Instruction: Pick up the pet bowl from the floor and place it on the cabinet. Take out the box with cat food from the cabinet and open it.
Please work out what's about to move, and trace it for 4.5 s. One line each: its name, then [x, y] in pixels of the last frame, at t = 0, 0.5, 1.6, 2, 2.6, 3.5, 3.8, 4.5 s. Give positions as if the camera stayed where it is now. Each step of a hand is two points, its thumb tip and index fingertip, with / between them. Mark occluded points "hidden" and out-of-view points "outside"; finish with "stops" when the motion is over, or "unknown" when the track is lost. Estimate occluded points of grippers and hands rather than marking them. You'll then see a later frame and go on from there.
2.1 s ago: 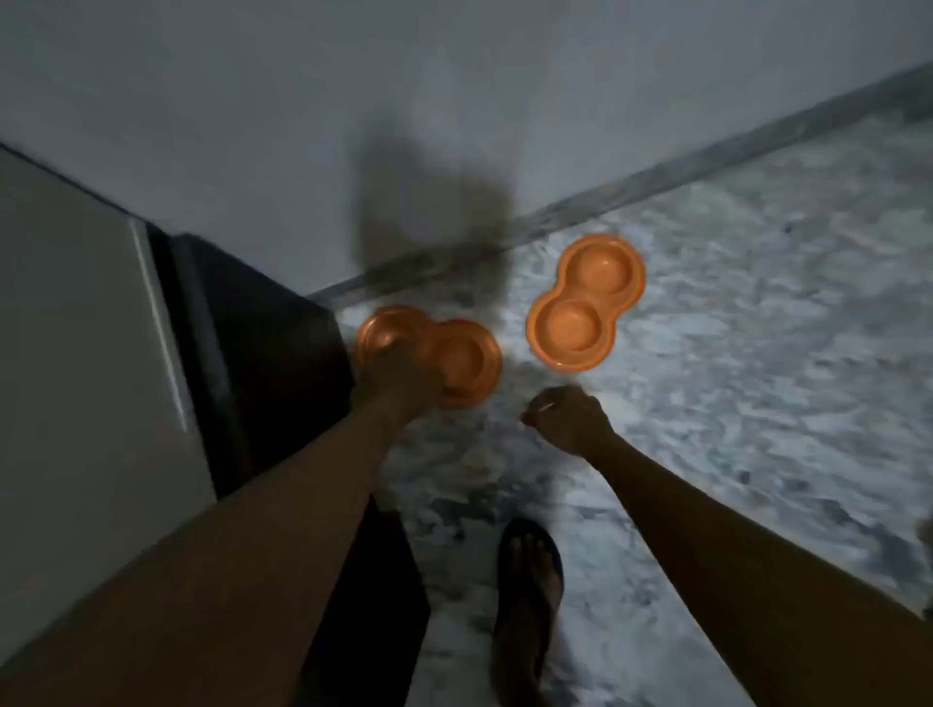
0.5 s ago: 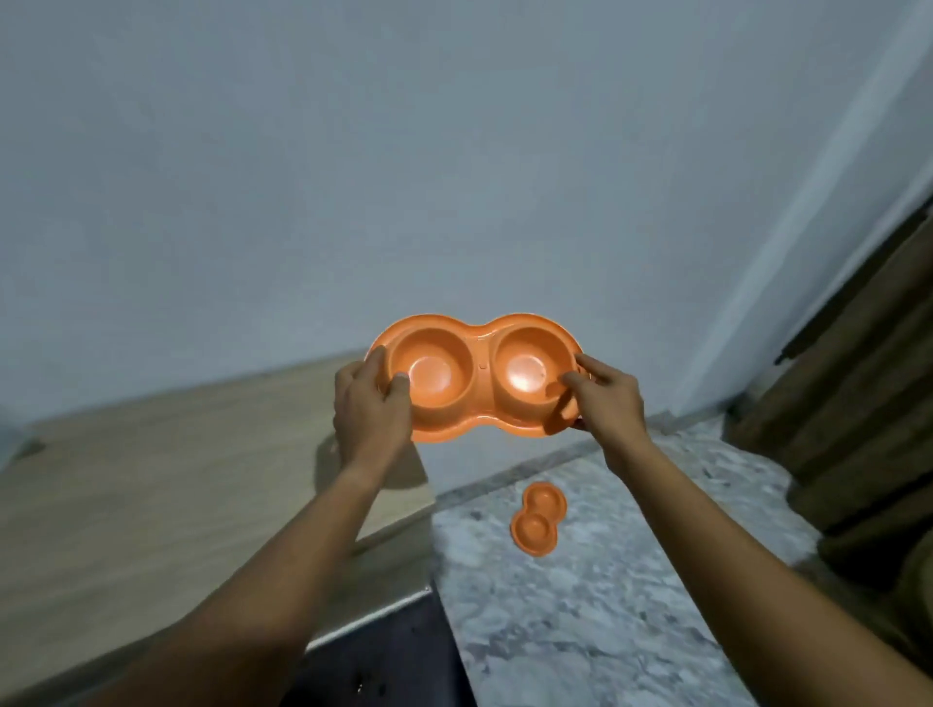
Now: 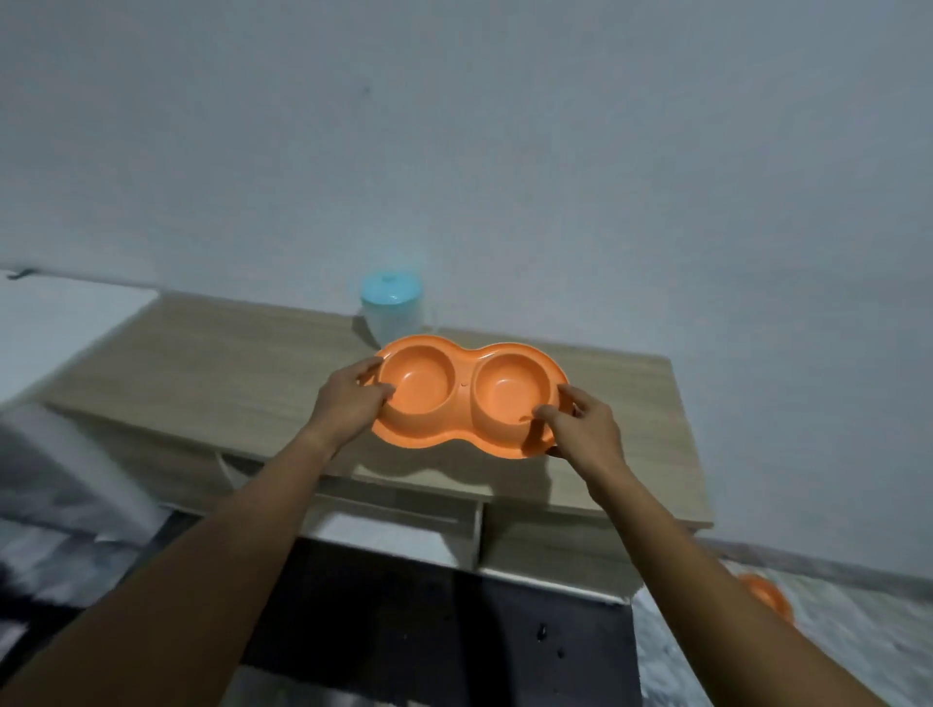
orange double pet bowl: [465, 396] [298, 381] [299, 389] stops
clear plastic cat food box: hidden hidden [235, 465] [248, 482] [266, 504] [164, 364] [175, 354] [181, 349]
clear box lid with blue seal: hidden hidden [237, 459] [251, 472] [270, 489] [165, 346] [175, 338] [181, 336]
left hand: [393, 389]/[386, 360] [238, 363]/[243, 352] [203, 484]/[206, 475] [258, 474]/[255, 477] [239, 497]/[244, 495] [140, 346]/[151, 350] [152, 341]/[168, 337] [208, 318]/[201, 339]
right hand: [539, 406]/[562, 381] [345, 386]/[373, 377] [261, 511]/[263, 503] [309, 494]/[316, 492] [298, 517]/[298, 514] [203, 346]/[199, 356] [211, 346]/[212, 350] [173, 350]/[170, 367]

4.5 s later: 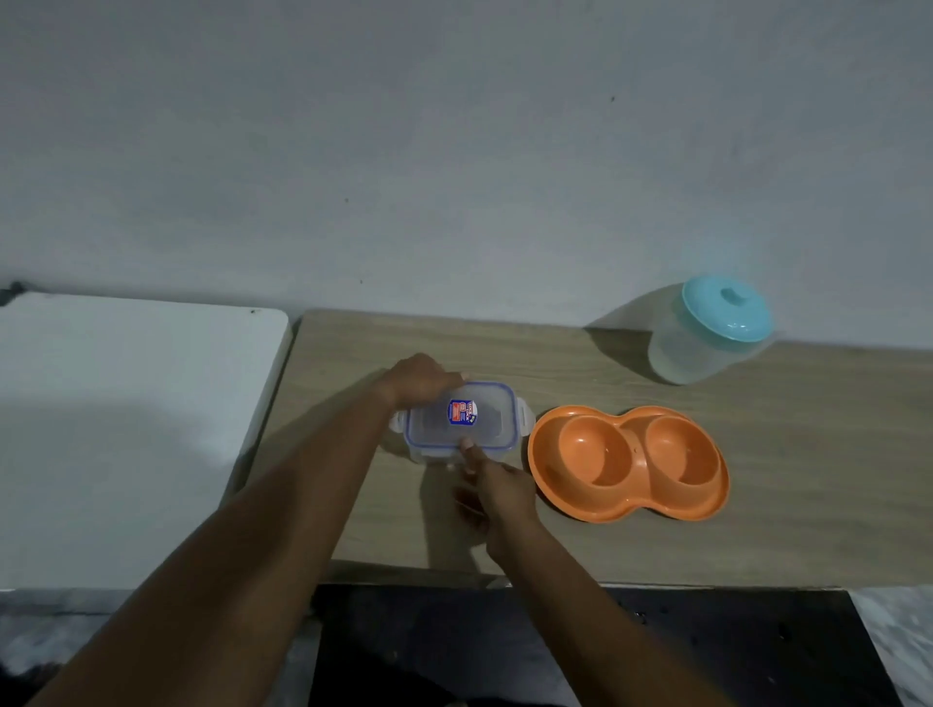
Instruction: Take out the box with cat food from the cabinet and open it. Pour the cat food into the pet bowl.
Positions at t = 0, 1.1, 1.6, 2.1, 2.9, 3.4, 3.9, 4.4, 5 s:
clear plastic cat food box: [461, 433] [473, 409] [473, 409] [499, 403] [705, 419] [694, 423] stops
clear box lid with blue seal: [462, 415] [479, 433] [452, 502] stops
left hand: [470, 373]/[447, 400] [466, 436]/[464, 421] [452, 430]/[438, 435] [451, 414]/[454, 409] [620, 527]/[576, 440] [605, 522]/[560, 433] [606, 521]/[562, 430] stops
right hand: [462, 442]/[462, 468] [490, 450]/[484, 445] [500, 497]/[498, 475] [568, 430]/[576, 417] [724, 418]/[748, 376] [693, 434]/[723, 371] [703, 425]/[738, 371] stops

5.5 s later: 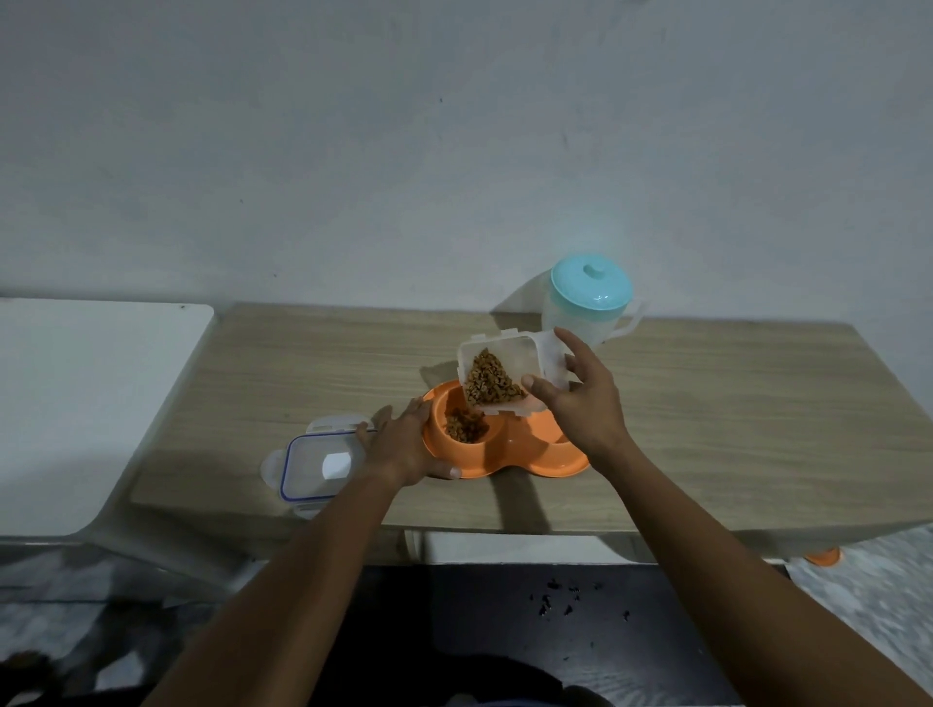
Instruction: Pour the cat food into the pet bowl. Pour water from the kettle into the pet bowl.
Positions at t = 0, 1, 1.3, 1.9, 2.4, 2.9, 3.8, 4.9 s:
clear plastic cat food box: [509, 370] [463, 338] [448, 336] stops
clear pitcher with turquoise lid: [588, 302] [588, 302] [588, 302] [588, 302] [585, 309] [616, 331] [643, 392] [645, 390]
left hand: [464, 473]/[439, 396] [480, 439]/[446, 399] [478, 437]/[445, 403] [507, 447]/[481, 389] [503, 453]/[484, 388] [505, 452]/[484, 390] [506, 449]/[479, 381] [507, 450]/[479, 383]
right hand: [524, 379]/[556, 327] [487, 329]/[488, 334] [474, 325]/[486, 337] [617, 274]/[625, 267] [607, 286]/[609, 318] [649, 300]/[656, 348] [613, 361]/[667, 381] [612, 360]/[670, 375]

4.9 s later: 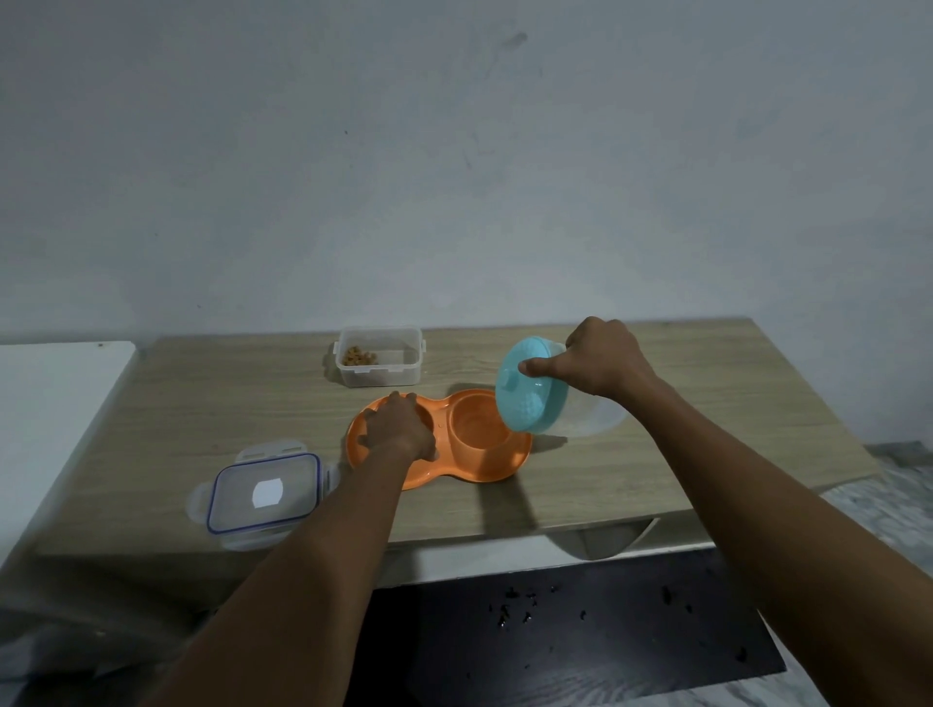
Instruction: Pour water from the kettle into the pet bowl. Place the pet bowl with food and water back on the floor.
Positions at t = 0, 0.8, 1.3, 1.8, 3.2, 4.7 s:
orange double pet bowl: [440, 437] [440, 437] [440, 437] [440, 437] [445, 436] [884, 449]
clear pitcher with turquoise lid: [557, 389] [562, 380] [567, 379] [554, 359] [479, 336] [479, 336]
left hand: [438, 460]/[410, 397] [438, 460]/[409, 394] [439, 460]/[410, 394] [441, 459]/[409, 392] [400, 423]/[372, 410] [822, 421]/[782, 397]
right hand: [522, 364]/[575, 373] [526, 352]/[582, 360] [536, 350]/[591, 363] [561, 323]/[606, 354] [516, 415]/[534, 416] outside

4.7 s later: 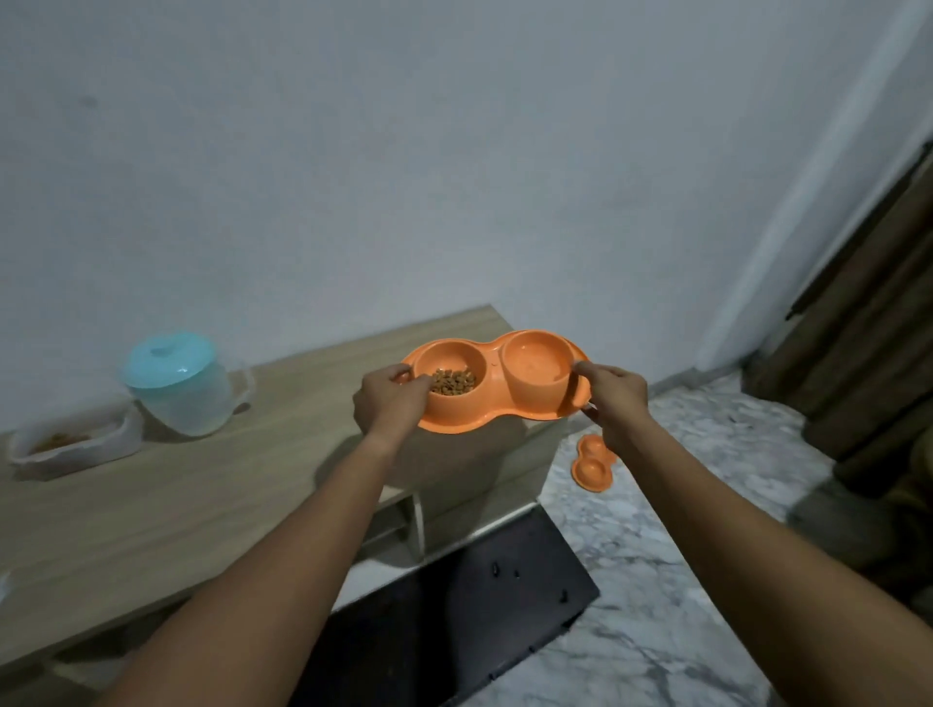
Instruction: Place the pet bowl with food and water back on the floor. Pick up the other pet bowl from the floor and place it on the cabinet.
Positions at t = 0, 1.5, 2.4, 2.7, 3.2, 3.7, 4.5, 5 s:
orange double pet bowl: [494, 382] [609, 370] [537, 479] [545, 479] stops
orange double pet bowl: [595, 462] [595, 462] [595, 462] [595, 462] [601, 445] [618, 419] [698, 307] [541, 365]
left hand: [428, 374]/[412, 363] [584, 385]/[585, 372] [517, 496]/[508, 487] [544, 477]/[534, 473] [592, 472]/[574, 478] [595, 442]/[581, 444] [623, 318]/[598, 316] [460, 391]/[405, 385]
right hand: [570, 364]/[579, 371] [636, 374]/[637, 376] [557, 473]/[561, 473] [567, 464]/[570, 462] [608, 461]/[612, 464] [631, 435]/[636, 431] [697, 321]/[690, 326] [564, 354]/[557, 358]

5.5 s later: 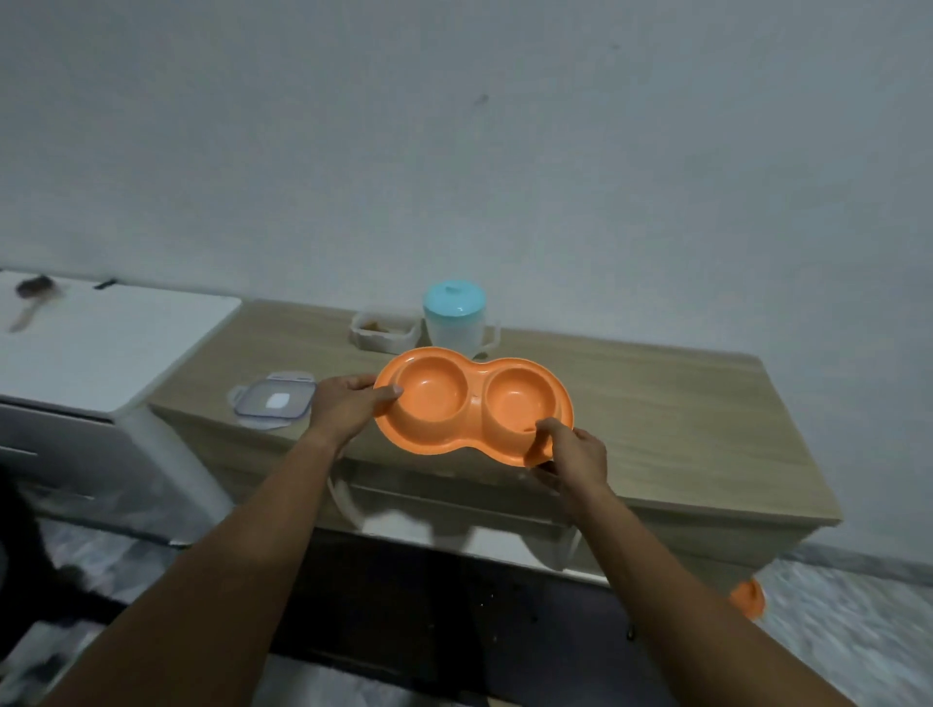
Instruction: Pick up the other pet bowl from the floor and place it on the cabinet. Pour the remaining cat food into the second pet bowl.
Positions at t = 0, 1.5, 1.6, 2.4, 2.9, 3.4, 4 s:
orange double pet bowl: [475, 405] [421, 412] stops
clear plastic cat food box: [385, 331] [383, 326] [390, 330] [394, 342] [412, 351] [394, 347] [398, 352]
left hand: [402, 388]/[384, 379] [344, 410]/[363, 366] [345, 410]/[363, 365] [343, 411]/[362, 374] [343, 419]/[364, 365] stops
right hand: [539, 426]/[543, 436] [396, 319]/[404, 338] [403, 319]/[412, 344] [401, 364]/[404, 360] [408, 362]/[432, 360] [385, 362]/[414, 342] [388, 370]/[418, 342]

